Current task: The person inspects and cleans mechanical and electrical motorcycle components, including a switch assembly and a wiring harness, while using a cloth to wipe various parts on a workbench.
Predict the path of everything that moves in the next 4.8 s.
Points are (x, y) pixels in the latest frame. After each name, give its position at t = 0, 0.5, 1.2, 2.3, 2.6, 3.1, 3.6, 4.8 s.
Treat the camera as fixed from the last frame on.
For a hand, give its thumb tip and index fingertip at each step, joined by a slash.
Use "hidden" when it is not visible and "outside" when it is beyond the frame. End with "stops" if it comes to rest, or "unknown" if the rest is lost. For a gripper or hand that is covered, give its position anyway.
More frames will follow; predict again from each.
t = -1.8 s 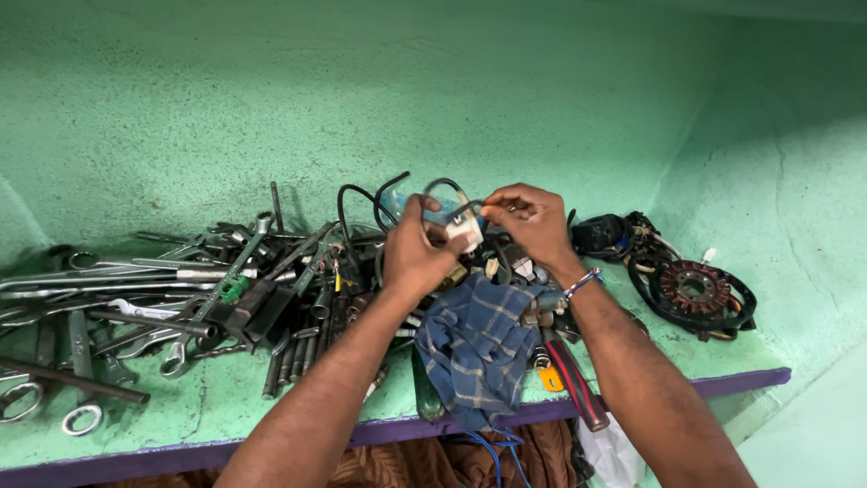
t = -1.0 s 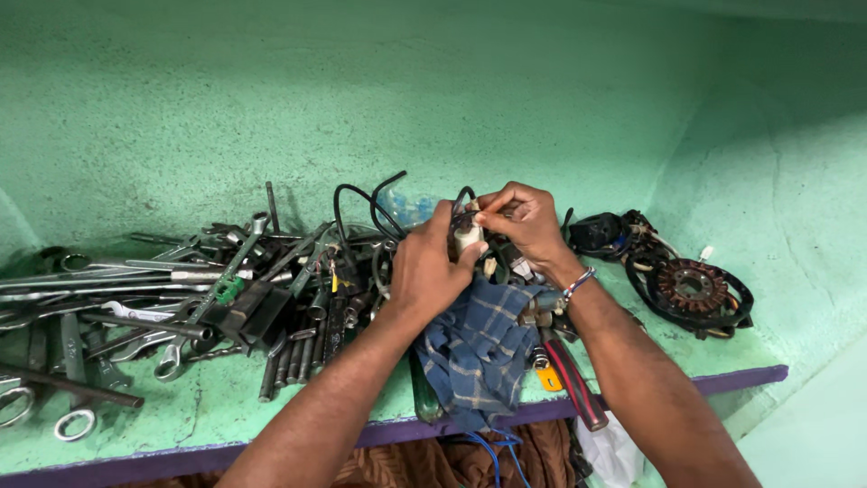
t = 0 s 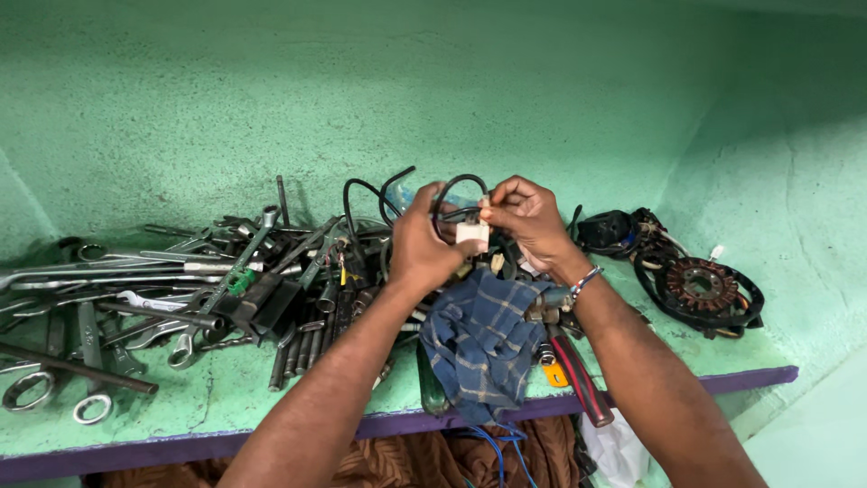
black cable with white connector: (466, 222) (437, 203) (456, 218) (477, 223) (475, 230) (476, 236) (464, 227) (506, 229)
left hand: (482, 248)/(444, 186) (454, 221)/(411, 193) (480, 242)/(433, 197) (442, 200)/(472, 197) (434, 201)/(466, 202) (459, 205)/(470, 219) (436, 201)/(440, 216) (463, 216)/(466, 220)
right hand: (487, 213)/(494, 202) (477, 222)/(473, 216) (486, 216)/(483, 202) (491, 208)/(500, 207) (486, 213)/(495, 210) (487, 216)/(492, 212) (469, 272)/(456, 189) (498, 243)/(489, 171)

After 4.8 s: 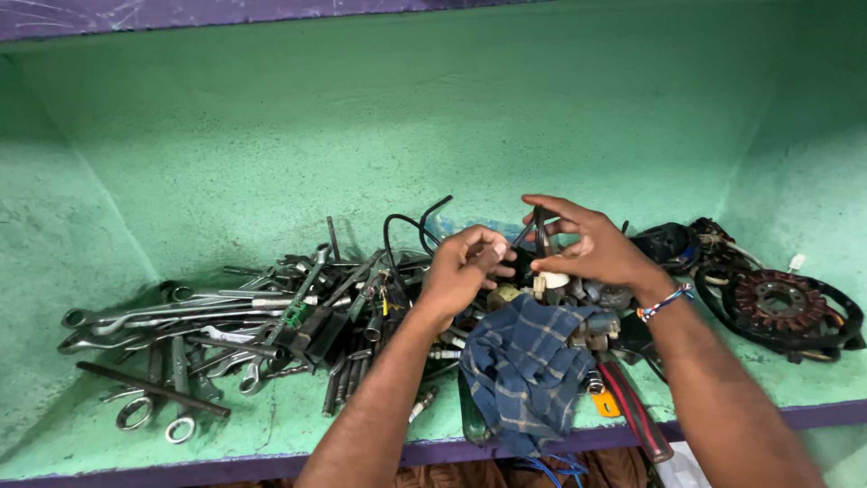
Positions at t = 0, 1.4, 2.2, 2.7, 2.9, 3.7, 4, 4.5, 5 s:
black cable with white connector: (545, 255) (734, 241) (727, 239) stops
blue plaid cloth: (526, 369) (526, 369) (526, 369) (526, 369) (526, 369) (532, 367) (582, 284) outside (764, 382)
left hand: (500, 245)/(504, 248) (649, 291)/(627, 273) (638, 282)/(617, 271) (619, 281)/(605, 267) (562, 343)/(550, 313) (470, 362)/(474, 347) (463, 366)/(465, 343) (480, 370)/(476, 362) (493, 374)/(464, 397)
right hand: (537, 269)/(523, 200) (723, 244)/(726, 190) (714, 307)/(723, 281) (703, 350)/(711, 325) (721, 335)/(732, 318) (544, 450)/(545, 397) (653, 309)/(652, 279) outside (714, 363)/(754, 341)

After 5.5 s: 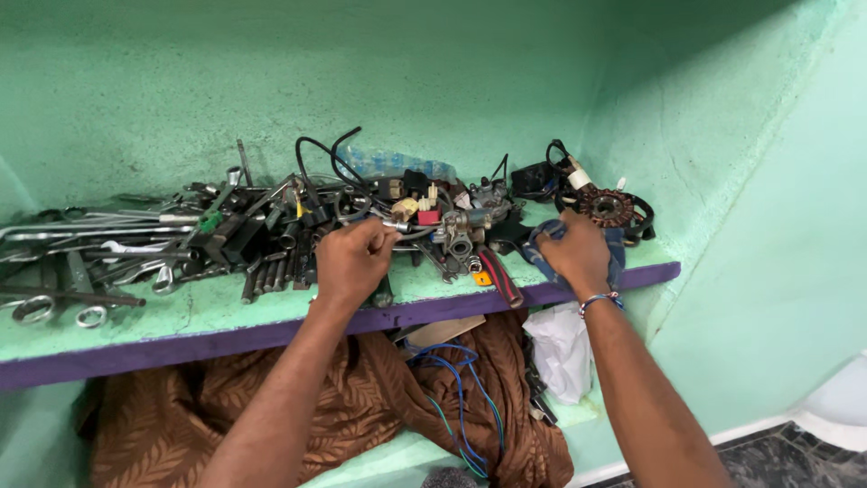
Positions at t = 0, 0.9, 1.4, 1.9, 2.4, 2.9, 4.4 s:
blue plaid cloth: (574, 252) (547, 240) (543, 223) (543, 223) (543, 223) (543, 223) (412, 149)
black rectangular ignition box: (408, 184) (408, 184) (408, 184) (379, 182) (381, 158) (406, 163) (543, 185)
left hand: (395, 234)/(378, 241) (386, 157)/(375, 163) (330, 149)/(325, 127) (348, 154)/(336, 136) (369, 171)/(355, 133) (388, 173)/(377, 141) (415, 133)/(401, 146)
right hand: (539, 235)/(561, 215) (519, 234)/(529, 210) (409, 179)/(414, 167) (380, 177)/(376, 169) (386, 126)/(376, 139) (404, 150)/(403, 142) (551, 162)/(544, 159)

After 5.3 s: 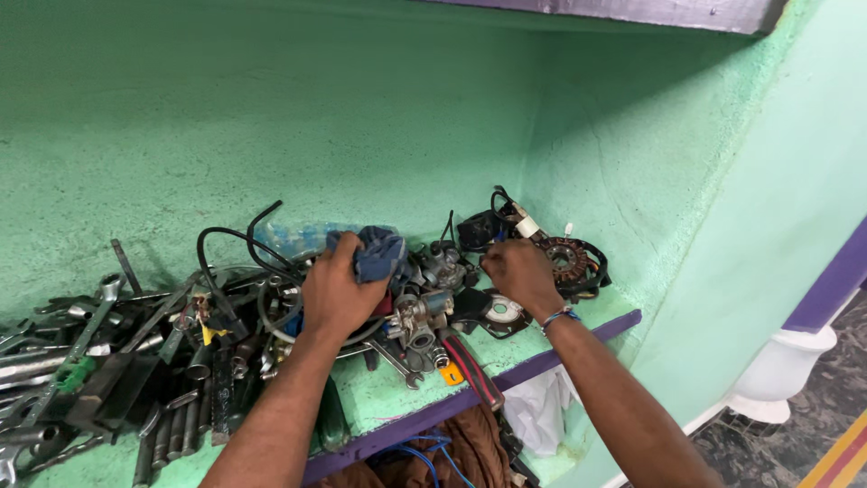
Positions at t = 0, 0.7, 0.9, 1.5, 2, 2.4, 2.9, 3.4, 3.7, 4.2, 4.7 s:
blue plaid cloth: (371, 253) (353, 240) (361, 235) (337, 237) (269, 215) (284, 221) (317, 233) (318, 237) (321, 238) (320, 241) (347, 259)
grey carburetor with black hose: (442, 266) (442, 266) (428, 268) (430, 269) (359, 219) (317, 247) (244, 297) stops
left hand: (388, 266)/(360, 247) (375, 261)/(339, 237) (380, 252)/(348, 234) (359, 252)/(325, 237) (299, 239)/(264, 231) (312, 242)/(278, 232) (340, 247)/(309, 236) (342, 245)/(308, 238) (344, 247)/(312, 238) (349, 244)/(312, 238) (362, 277)/(339, 246)
right hand: (487, 263)/(490, 257) (429, 254)/(434, 252) (432, 271)/(446, 248) (435, 289)/(432, 252) (364, 248)/(372, 216) (394, 238)/(399, 232) (492, 285)/(488, 263) (495, 269)/(479, 262) (470, 272)/(467, 261) (451, 284)/(452, 265) (478, 331)/(448, 295)

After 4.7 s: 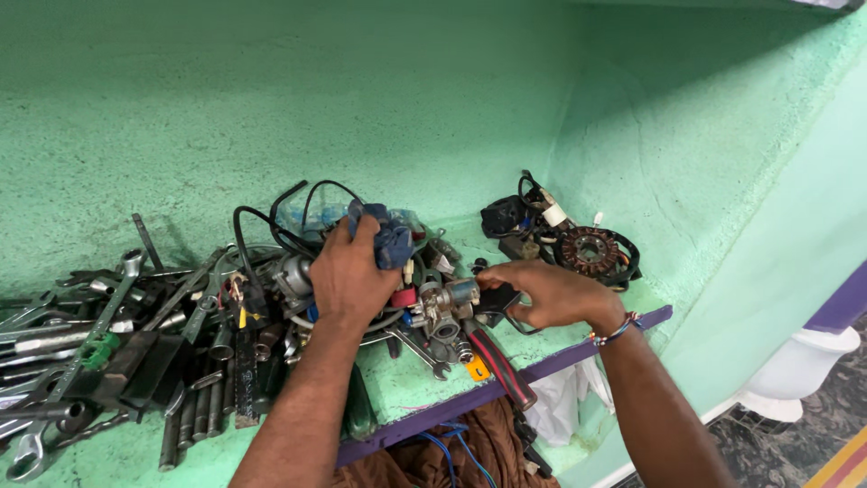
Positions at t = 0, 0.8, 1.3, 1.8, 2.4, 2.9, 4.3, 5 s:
blue plaid cloth: (381, 236) (394, 235) (400, 246) (385, 266) stops
black module with thin wire: (497, 296) (520, 275) (501, 193) (441, 179) (463, 192) (434, 225) (397, 198) (385, 194)
left hand: (394, 254)/(373, 221) (397, 256)/(380, 197) (437, 259)/(402, 211) (365, 206)/(354, 201) (371, 148)/(352, 136) (361, 178)/(346, 147) (383, 185)/(381, 192) (385, 199)/(368, 184)
right hand: (511, 314)/(480, 277) (518, 304)/(499, 257) (463, 198)/(503, 156) (412, 185)/(445, 149) (436, 193)/(471, 162) (407, 238)/(428, 208) (409, 230)/(413, 179) (425, 211)/(428, 173)

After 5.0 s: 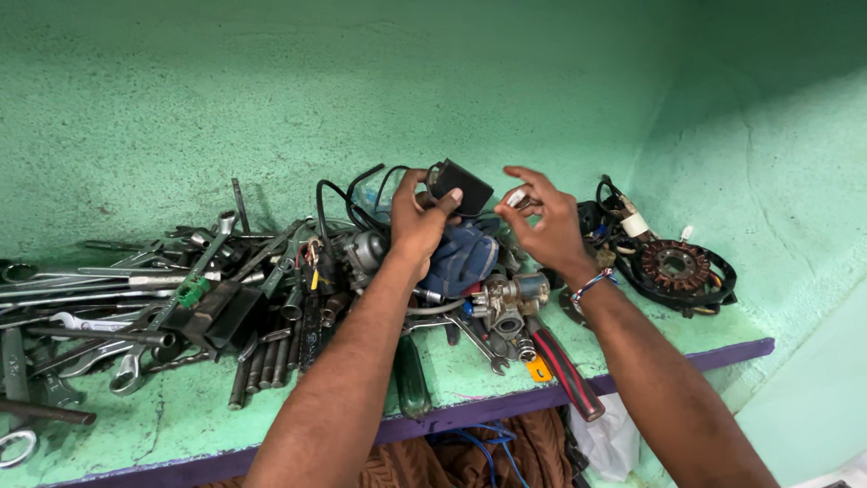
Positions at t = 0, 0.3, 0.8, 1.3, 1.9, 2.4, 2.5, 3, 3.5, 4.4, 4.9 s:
blue plaid cloth: (458, 260) (458, 260) (458, 260) (458, 260) (458, 260) (458, 260) (458, 260) (458, 260) (454, 245) (431, 239) (488, 204)
black module with thin wire: (461, 188) (479, 199) (480, 196) (545, 209) (539, 237) (535, 231) (536, 233) (535, 235) (534, 234) hidden hidden
left hand: (459, 194)/(443, 177) (477, 213)/(464, 187) (480, 212)/(468, 187) (491, 224)/(480, 216) (487, 223)/(482, 218) (486, 224)/(481, 220) (486, 223)/(481, 220) (485, 223)/(481, 220) (485, 281)/(477, 233) (450, 199)/(435, 184) (470, 235)/(454, 168)
right hand: (499, 210)/(507, 171) (507, 196)/(518, 182) (493, 218)/(509, 183) (546, 209)/(567, 195) (532, 233)/(557, 240) (522, 250)/(537, 234) (527, 250)/(540, 233) (537, 256)/(544, 233) (521, 219)/(528, 214) (474, 263)/(473, 178) (530, 205)/(528, 188)

